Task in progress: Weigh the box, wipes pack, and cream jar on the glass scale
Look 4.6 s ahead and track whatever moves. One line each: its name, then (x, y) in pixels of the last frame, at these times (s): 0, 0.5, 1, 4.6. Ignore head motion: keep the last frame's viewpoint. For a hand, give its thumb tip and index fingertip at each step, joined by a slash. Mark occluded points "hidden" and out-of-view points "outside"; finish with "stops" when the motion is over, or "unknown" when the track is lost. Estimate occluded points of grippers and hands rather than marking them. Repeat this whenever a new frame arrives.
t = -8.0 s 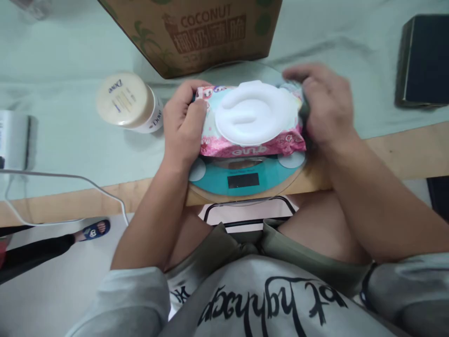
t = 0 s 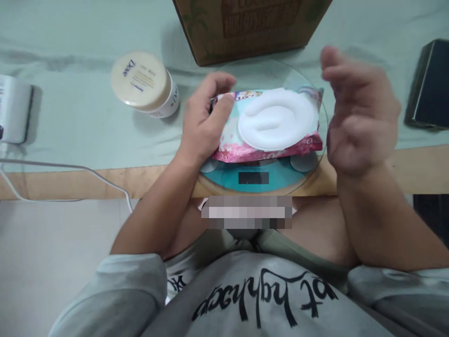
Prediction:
pink wet wipes pack with white lid: (267, 125) (268, 123) (268, 123) (413, 87)
left hand: (236, 85)/(234, 89) (240, 86)/(233, 105) (237, 89)/(234, 104) (215, 78)/(218, 96)
right hand: (319, 125)/(297, 87) (305, 107)/(289, 92) (302, 110)/(290, 92) (287, 116)/(301, 67)

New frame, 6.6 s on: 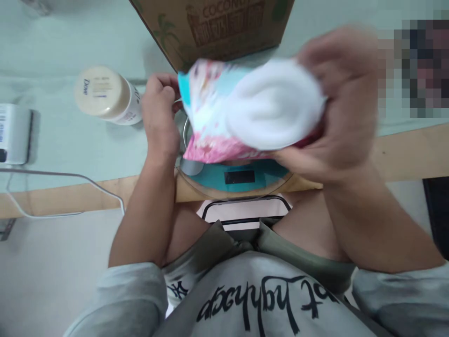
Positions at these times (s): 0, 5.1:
pink wet wipes pack with white lid: (251, 110) (330, 89)
left hand: (174, 81)/(179, 86) (112, 147)/(151, 148)

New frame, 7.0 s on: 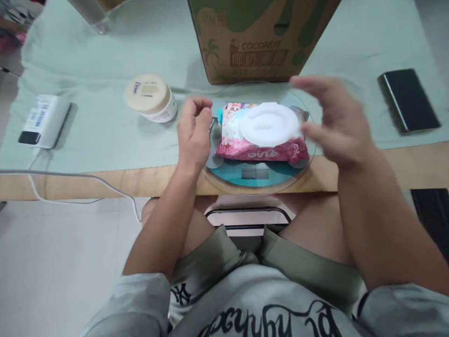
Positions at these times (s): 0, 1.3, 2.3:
pink wet wipes pack with white lid: (262, 132) hidden (365, 103)
Dove cream jar: (151, 98) (144, 96) (261, 126)
left hand: (208, 103)/(211, 108) (160, 103)/(119, 77) (212, 107)/(197, 129)

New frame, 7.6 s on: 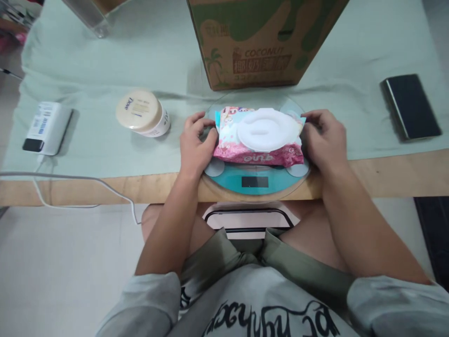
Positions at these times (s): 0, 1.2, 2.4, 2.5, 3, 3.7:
pink wet wipes pack with white lid: (260, 137) (365, 109) (364, 116) (364, 116) (364, 116) (294, 114)
Dove cream jar: (142, 113) (142, 113) (261, 133) (261, 133) (191, 103) (158, 122)
left hand: (213, 132)/(215, 126) (151, 117)/(115, 102) (205, 128)/(191, 145) (219, 125)/(205, 134) (223, 124)/(180, 84) (205, 120)/(202, 114)
right hand: (308, 123)/(304, 118) (368, 121)/(428, 80) (291, 139)/(286, 132) (292, 139)/(286, 132) (337, 125)/(346, 106) (311, 140)/(325, 88)

